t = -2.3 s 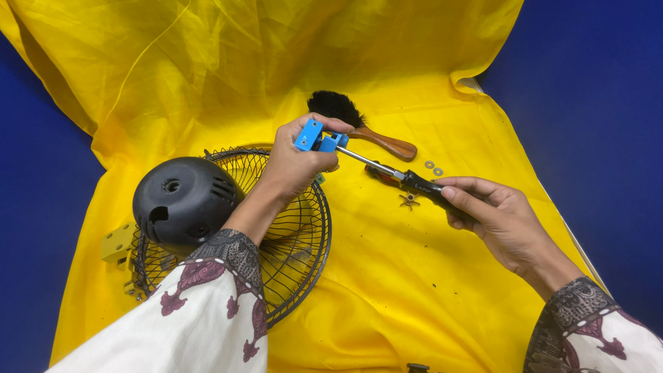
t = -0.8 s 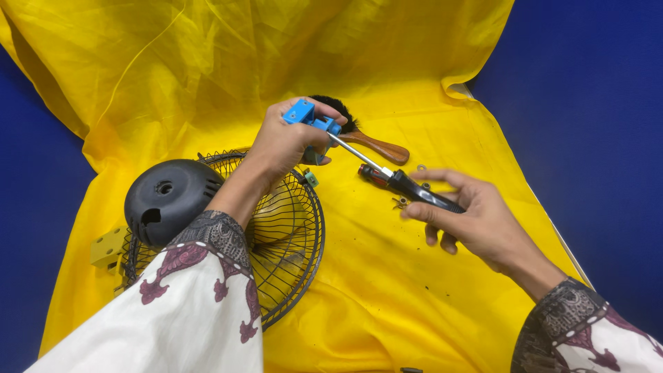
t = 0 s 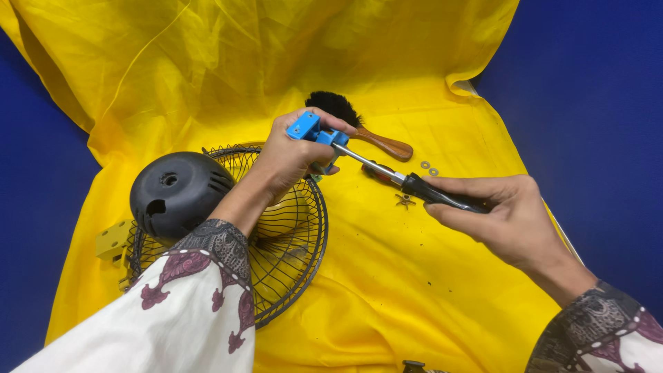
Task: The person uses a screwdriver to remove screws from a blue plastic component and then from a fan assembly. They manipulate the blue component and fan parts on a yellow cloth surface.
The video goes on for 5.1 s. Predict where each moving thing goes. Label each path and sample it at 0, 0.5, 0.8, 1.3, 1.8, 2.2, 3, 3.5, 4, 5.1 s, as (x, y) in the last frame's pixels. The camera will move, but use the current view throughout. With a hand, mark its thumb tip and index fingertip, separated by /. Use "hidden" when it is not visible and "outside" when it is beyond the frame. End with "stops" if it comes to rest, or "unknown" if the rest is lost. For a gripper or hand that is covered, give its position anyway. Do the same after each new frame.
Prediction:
blue plastic component: (316, 133) (323, 135) (325, 146) (324, 137) (341, 164) (361, 173) (371, 163) (343, 180) (314, 161) (323, 157)
large black-handled screwdriver: (415, 185) (410, 213) (415, 208) (415, 170) (378, 139) (372, 151) (417, 150) (406, 146) (401, 190) (432, 186)
left hand: (334, 154)/(344, 134) (336, 163)/(348, 138) (339, 168)/(348, 151) (338, 139)/(341, 117) (320, 114)/(349, 143) (342, 139)/(353, 160) (352, 144)/(353, 152) (326, 143)/(341, 146) (292, 123)/(311, 135) (327, 110)/(336, 139)
right hand: (437, 206)/(431, 181) (431, 206)/(399, 225) (429, 206)/(414, 214) (423, 188)/(427, 178) (332, 171)/(362, 138) (357, 195)/(372, 159) (369, 170)/(392, 153) (383, 165)/(381, 153) (400, 202)/(391, 193) (494, 174)/(439, 194)

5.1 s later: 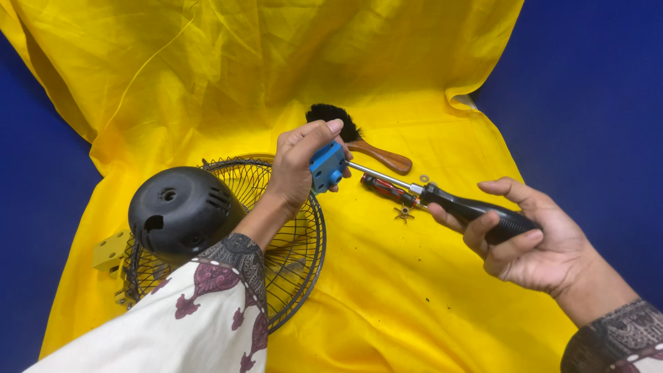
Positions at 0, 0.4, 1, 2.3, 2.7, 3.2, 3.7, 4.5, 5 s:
blue plastic component: (327, 167) (326, 162) (319, 166) (312, 163) (307, 167) (295, 175) (302, 178) stops
large black-handled screwdriver: (435, 197) (423, 206) (416, 195) (412, 188) (407, 189) (381, 186) (396, 191) (399, 190) (403, 194)
left hand: (333, 121)/(340, 149) (342, 128)/(339, 149) (329, 134)/(333, 147) (321, 131)/(324, 142) (310, 136)/(321, 147) (287, 146)/(301, 152) (299, 151)/(311, 157) (303, 155)/(312, 159) (305, 152)/(315, 158)
right hand: (497, 186)/(442, 205) (467, 211)/(436, 214) (438, 221)/(443, 188) (452, 179)/(427, 194) (463, 179)/(421, 201) (412, 195)/(407, 165) (441, 189)/(421, 188) (435, 213)/(430, 181) (447, 188)/(430, 199)

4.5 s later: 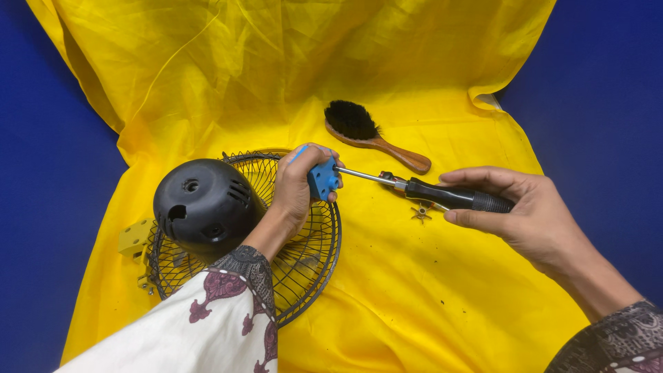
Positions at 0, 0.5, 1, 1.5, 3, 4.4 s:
blue plastic component: (323, 177) (326, 173) (324, 170) (324, 154) (311, 146) (326, 170)
large black-handled screwdriver: (420, 190) (423, 194) (422, 187) (427, 181) (429, 156) (423, 177)
left hand: (323, 151)/(333, 155) (326, 148)/(336, 154) (322, 144)/(332, 149) (323, 126)/(336, 130) (297, 113)/(320, 118) (314, 140)/(330, 155)
right hand: (456, 215)/(452, 181) (469, 190)/(451, 200) (481, 182)/(454, 187) (467, 199)/(465, 170) (478, 188)/(467, 159) (447, 170)/(436, 166)

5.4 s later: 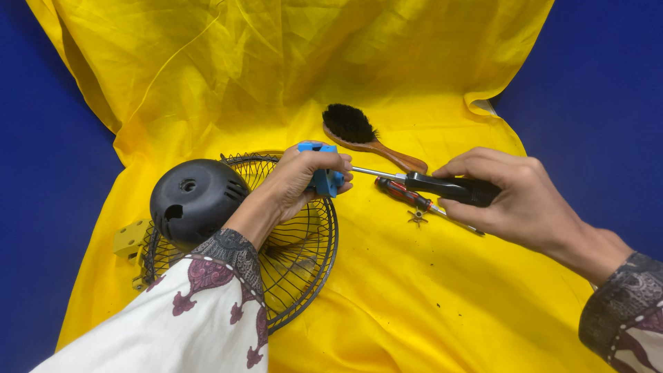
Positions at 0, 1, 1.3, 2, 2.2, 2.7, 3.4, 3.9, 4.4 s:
large black-handled screwdriver: (421, 182) (417, 196) (419, 201) (425, 192) (427, 189) (423, 176) (423, 204) (427, 199) (420, 197)
left hand: (347, 159)/(345, 159) (340, 191)/(334, 168) (342, 189)/(342, 168) (340, 176)/(343, 163) (337, 175)/(340, 161) (335, 173)/(337, 162) (335, 175)/(331, 173) (346, 158)/(341, 153) (341, 159)/(338, 159)
right hand: (446, 203)/(440, 175) (440, 216)/(443, 192) (438, 221)/(441, 187) (463, 221)/(466, 186) (471, 204)/(477, 168) (490, 186)/(487, 154) (466, 240)/(460, 210) (464, 230)/(474, 203) (451, 221)/(462, 201)

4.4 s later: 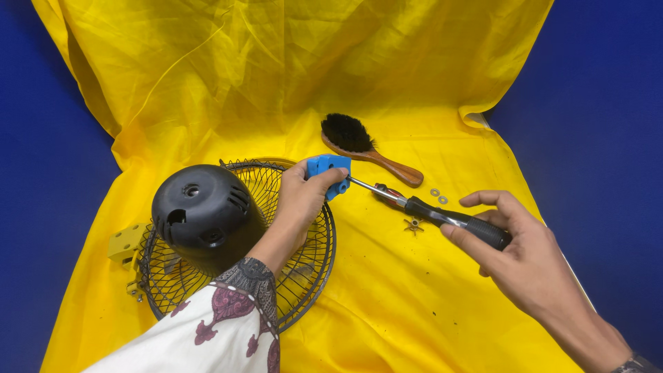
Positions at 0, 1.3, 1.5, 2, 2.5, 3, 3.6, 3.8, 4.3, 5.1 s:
blue plastic component: (330, 174) (329, 168) (325, 169) (325, 173) (321, 177) (322, 175) (322, 171) (323, 170) (313, 171) (311, 164)
large black-handled screwdriver: (421, 208) (418, 200) (410, 213) (416, 208) (409, 207) (406, 214) (408, 213) (413, 207) (400, 209) (398, 206)
left hand: (342, 170)/(339, 168) (339, 170)/(336, 160) (333, 172)/(330, 160) (332, 178)/(330, 169) (329, 186)/(325, 170) (332, 179)/(326, 162) (339, 171)/(330, 160) (339, 173)/(332, 160) (331, 153)/(319, 158) (331, 158)/(319, 151)
right hand: (452, 233)/(462, 213) (456, 221)/(448, 199) (471, 214)/(435, 225) (473, 209)/(449, 214) (447, 238)/(440, 208) (445, 229)/(433, 218) (456, 228)/(436, 220) (447, 233)/(440, 207) (450, 227)/(433, 215) (455, 212)/(425, 220)

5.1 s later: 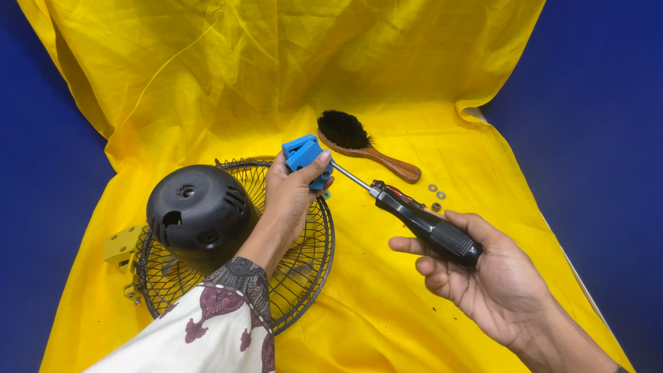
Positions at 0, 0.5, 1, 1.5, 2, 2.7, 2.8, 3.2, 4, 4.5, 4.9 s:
blue plastic component: (307, 160) (311, 161) (309, 154) (314, 149) (309, 154) (303, 150) (309, 149) (306, 156) (299, 148) (306, 148) (299, 143)
left hand: (326, 154)/(315, 147) (332, 159)/(319, 147) (330, 154)/(318, 143) (336, 148)/(322, 142) (331, 151)/(319, 144) (327, 145)/(315, 141) (329, 147)/(317, 141) (329, 158)/(316, 150) (321, 141)/(311, 138) (327, 142)/(317, 139) (322, 138)/(310, 132)
right hand: (452, 208)/(421, 216) (464, 213)/(426, 209) (461, 204)/(420, 208) (442, 241)/(432, 210) (437, 228)/(424, 201) (430, 232)/(421, 207) (433, 228)/(429, 197) (453, 195)/(418, 200) (445, 207)/(409, 209) (413, 228)/(400, 202) (416, 228)/(418, 197)

